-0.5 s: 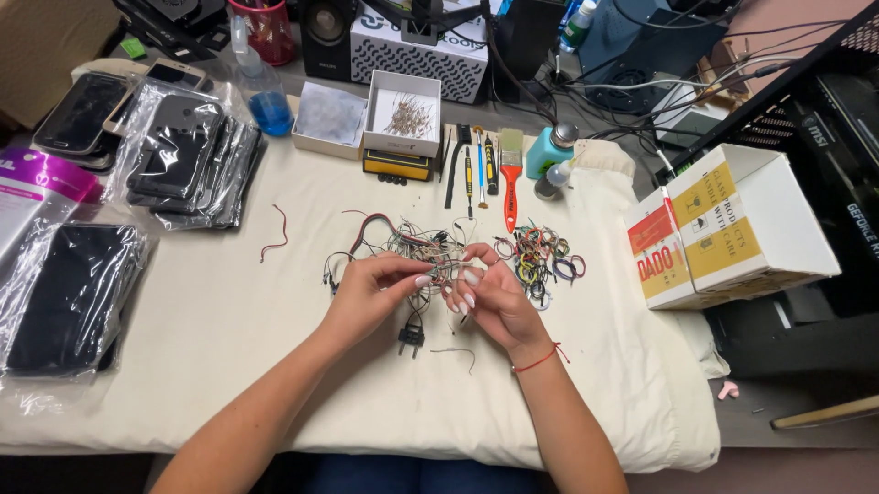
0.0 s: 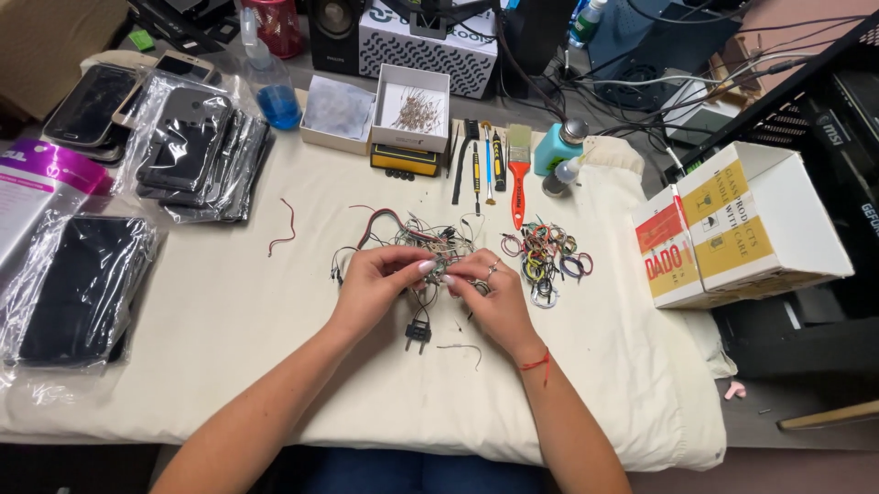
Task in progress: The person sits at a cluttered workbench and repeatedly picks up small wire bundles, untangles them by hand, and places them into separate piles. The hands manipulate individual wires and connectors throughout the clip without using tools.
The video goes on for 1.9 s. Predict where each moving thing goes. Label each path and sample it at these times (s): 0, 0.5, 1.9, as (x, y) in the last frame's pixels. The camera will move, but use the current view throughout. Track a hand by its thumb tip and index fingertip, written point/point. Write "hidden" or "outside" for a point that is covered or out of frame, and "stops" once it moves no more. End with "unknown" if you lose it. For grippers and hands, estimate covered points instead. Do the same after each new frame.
right hand: (446, 282)/(445, 273) (445, 269)/(447, 254) (446, 272)/(463, 255)

